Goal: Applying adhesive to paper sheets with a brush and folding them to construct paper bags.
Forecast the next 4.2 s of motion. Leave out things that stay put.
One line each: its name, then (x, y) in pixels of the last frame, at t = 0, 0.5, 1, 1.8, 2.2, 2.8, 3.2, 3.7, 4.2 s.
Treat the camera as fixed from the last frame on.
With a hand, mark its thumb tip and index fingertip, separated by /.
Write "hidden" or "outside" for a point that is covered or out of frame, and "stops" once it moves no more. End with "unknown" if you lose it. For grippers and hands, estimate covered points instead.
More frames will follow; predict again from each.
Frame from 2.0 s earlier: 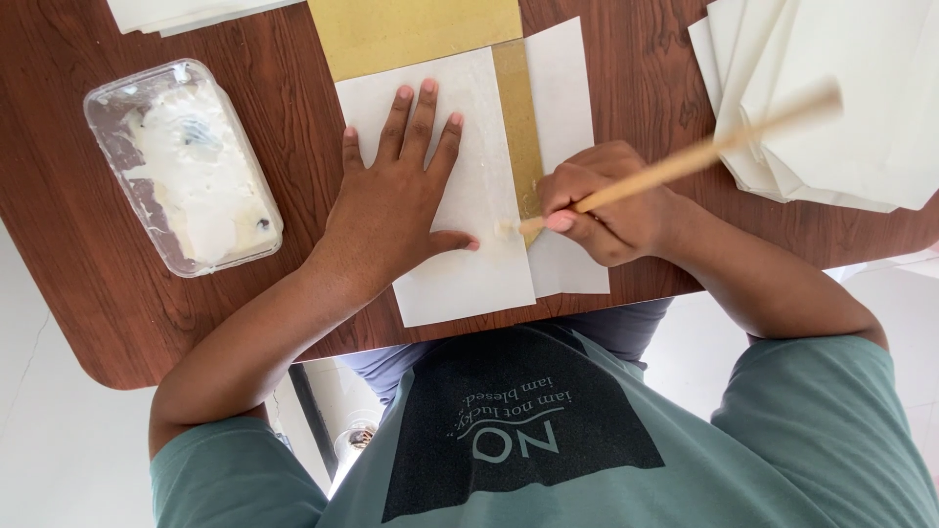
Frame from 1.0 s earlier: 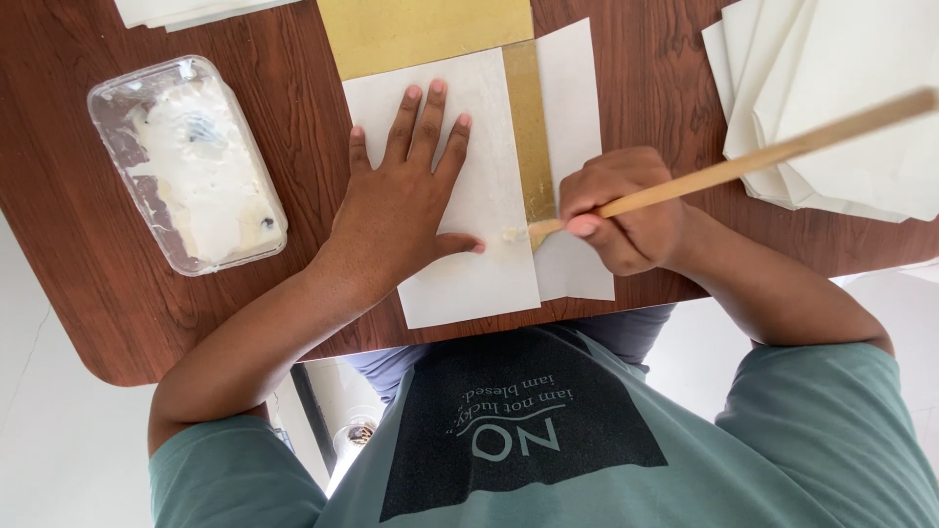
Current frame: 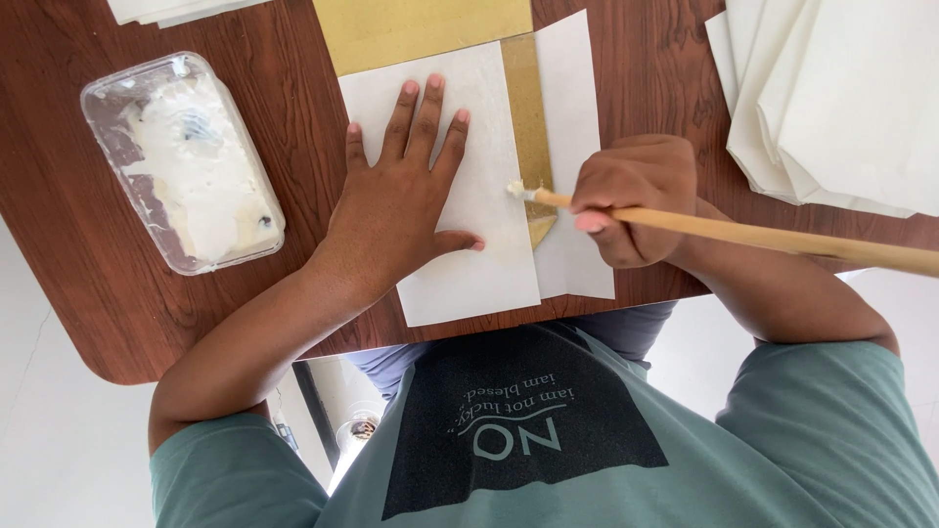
wooden-handled glue brush: (712, 229) (696, 134) (641, 92) (390, 156) (360, 190) (365, 186) (369, 182) (384, 168) (338, 62)
clear plastic glue tub: (183, 164) (183, 164) (183, 164) (279, 201) (271, 203) (268, 202) (267, 205) (264, 208) (270, 202)
left hand: (478, 244)/(463, 112) (483, 226)/(443, 118) (290, 214)/(59, 199) (355, 285)/(195, 256) (347, 289)/(203, 248) (343, 290)/(207, 246) (343, 290)/(204, 246) (341, 290)/(200, 246) (352, 283)/(185, 251)
right hand: (587, 226)/(576, 216) (626, 158)/(598, 168) (615, 88)/(638, 78) (364, 182)/(362, 147) (318, 211)/(322, 189) (323, 198)/(338, 180) (323, 191)/(337, 170) (332, 177)/(349, 159) (310, 81)/(329, 72)

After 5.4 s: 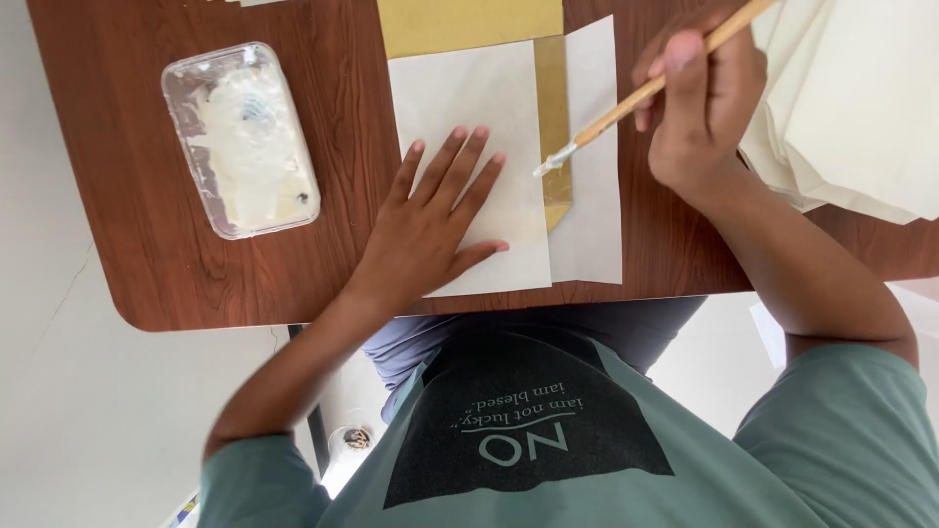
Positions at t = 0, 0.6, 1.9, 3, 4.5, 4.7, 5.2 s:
wooden-handled glue brush: (675, 70) (669, 296) (669, 207) (602, 165) (621, 213) (615, 171) (587, 198)
left hand: (510, 241)/(497, 150) (520, 222)/(508, 117) (516, 212)/(494, 99) (519, 229)/(495, 99) stops
right hand: (688, 39)/(661, 59) (583, 268)/(589, 235) (574, 220)/(576, 220) (544, 211)/(541, 222) (544, 238)/(555, 240) (563, 221)/(559, 237) (533, 236)/(542, 242)

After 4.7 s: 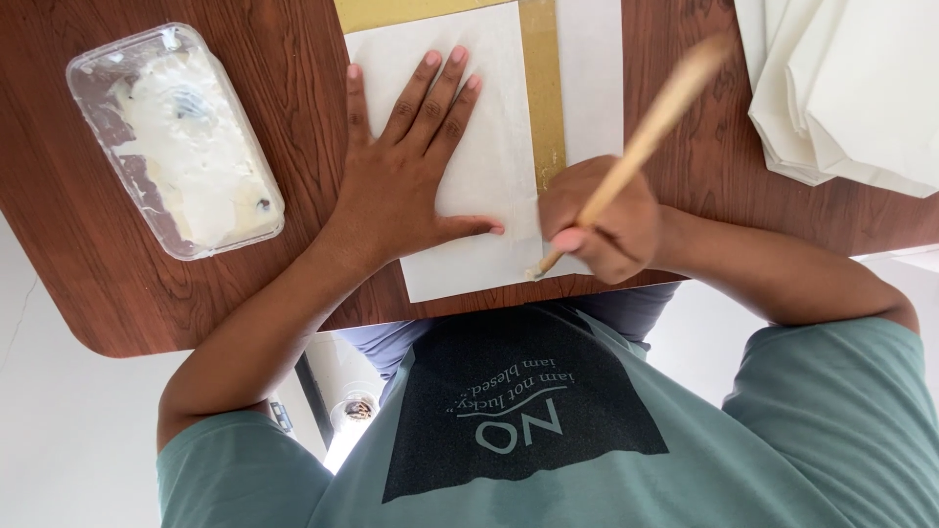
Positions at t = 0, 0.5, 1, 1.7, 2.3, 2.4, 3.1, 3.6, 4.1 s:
wooden-handled glue brush: (624, 169) (590, 201) (548, 143) (709, 232) (706, 333) (696, 339) (691, 307) (701, 292) (694, 294)
left hand: (513, 233)/(477, 77) (515, 229)/(479, 77) (514, 231)/(478, 78) (501, 230)/(471, 74) (500, 231)/(468, 75) (499, 231)/(469, 76) (500, 230)/(468, 79) (491, 182)/(470, 80) (502, 227)/(471, 79)
right hand: (566, 233)/(558, 241) (531, 251)/(541, 249) (528, 191)/(523, 208) (709, 234)/(690, 229) (645, 302)/(622, 283) (636, 298)/(616, 277) (611, 288)/(591, 272) (611, 293)/(591, 282) (595, 294)/(579, 287)

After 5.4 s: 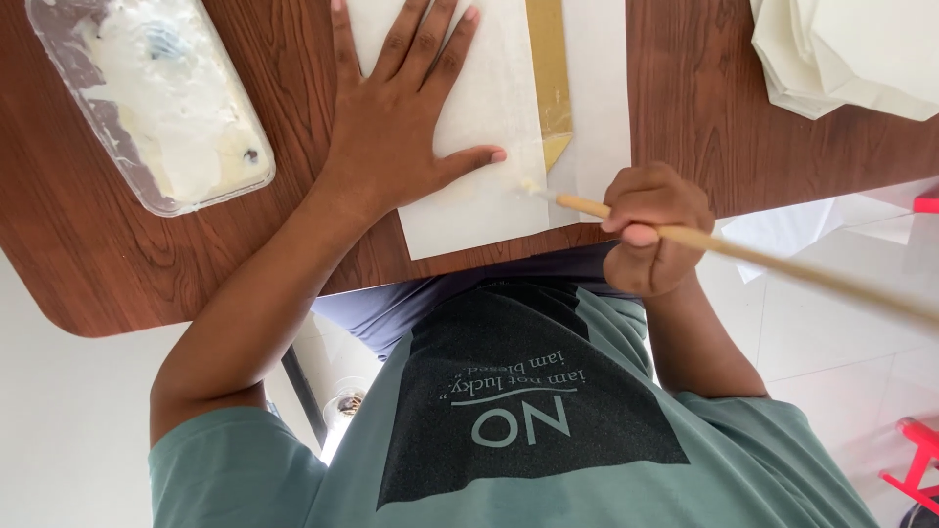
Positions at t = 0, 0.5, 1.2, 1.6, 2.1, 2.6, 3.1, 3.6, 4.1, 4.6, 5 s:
wooden-handled glue brush: (719, 246) (726, 229) (712, 259) (721, 286) (719, 263) (710, 271) (713, 279) (700, 285) (706, 253) (690, 216) (352, 172)
left hand: (512, 152)/(474, 11) (513, 152)/(476, 11) (513, 151)/(476, 11) (515, 151)/(477, 9) (515, 151)/(476, 10) (516, 150)/(476, 10) (513, 150)/(474, 11) (515, 150)/(476, 10) (512, 150)/(475, 11) (505, 198)/(515, 172) (188, 224)/(203, 223)
right hand: (632, 223)/(600, 221) (641, 214)/(606, 211) (613, 226)/(625, 203) (633, 247)/(630, 239) (610, 213)/(619, 233) (601, 210)/(618, 235) (597, 219)/(609, 237) (589, 221)/(607, 240) (574, 221)/(598, 240) (571, 203)/(571, 192) (440, 88)/(446, 110)

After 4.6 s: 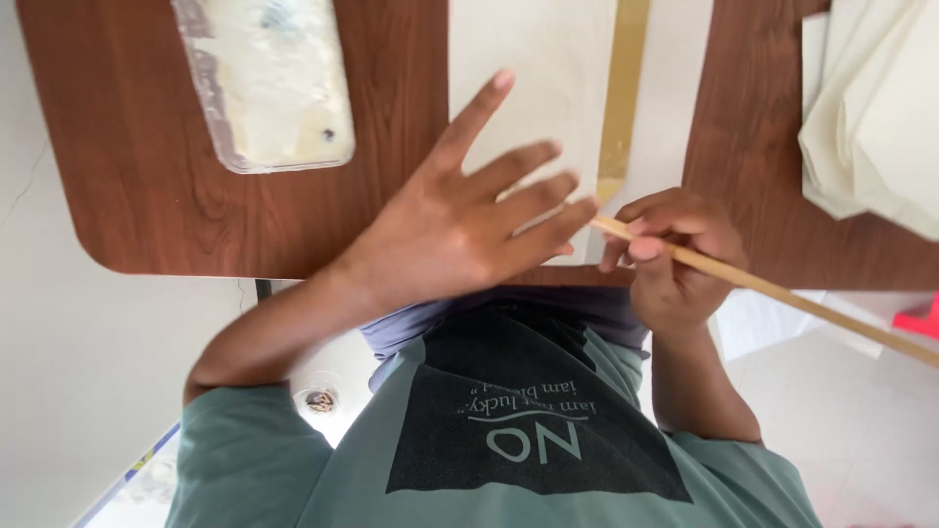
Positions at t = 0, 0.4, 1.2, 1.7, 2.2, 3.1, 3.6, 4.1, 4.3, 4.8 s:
wooden-handled glue brush: (734, 276) (421, 169) (319, 118) (285, 93) (299, 89) stops
folded white paper sheet: (569, 114) (569, 114) (569, 114) (569, 114) (569, 114) (542, 128) stops
left hand: (575, 223)/(598, 202) (279, 182)/(294, 184) (191, 132)/(195, 128) (322, 206)/(310, 179) (522, 171)/(538, 64) (568, 132)/(580, 34) (577, 111)/(581, 10) (557, 85)/(562, 3) (527, 84)/(577, 25) (574, 115)/(588, 25)
right hand: (641, 240)/(637, 231) (544, 114)/(542, 135) (462, 51)/(431, 31) outside (670, 50)/(675, 81) (623, 38)/(634, 58) (619, 39)/(631, 53) (624, 36)/(634, 53) (625, 33)/(634, 53) (617, 30)/(629, 47)

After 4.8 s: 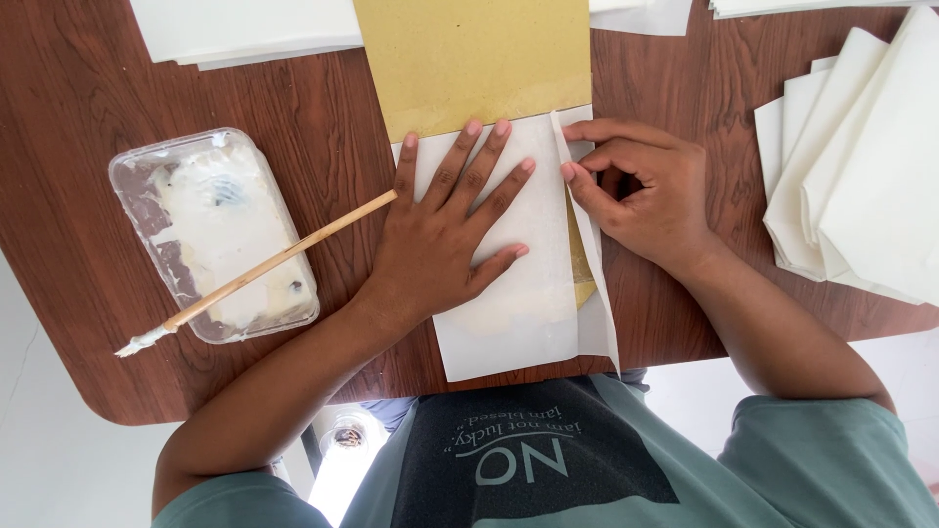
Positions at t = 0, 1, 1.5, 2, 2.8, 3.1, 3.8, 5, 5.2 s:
left hand: (533, 244)/(534, 160) (534, 243)/(535, 158) (543, 269)/(537, 163) (548, 317)/(530, 161) (546, 310)/(528, 163) (544, 312)/(526, 164) (541, 309)/(523, 164) (527, 186)/(534, 203) (514, 190)/(550, 175)
right hand: (564, 161)/(579, 174) (552, 162)/(569, 179) (553, 176)/(564, 179) (602, 421)/(624, 304) (616, 341)/(598, 337) (587, 342)/(582, 345) (565, 346)/(569, 355) (579, 359)/(590, 364) (574, 352)/(582, 366)

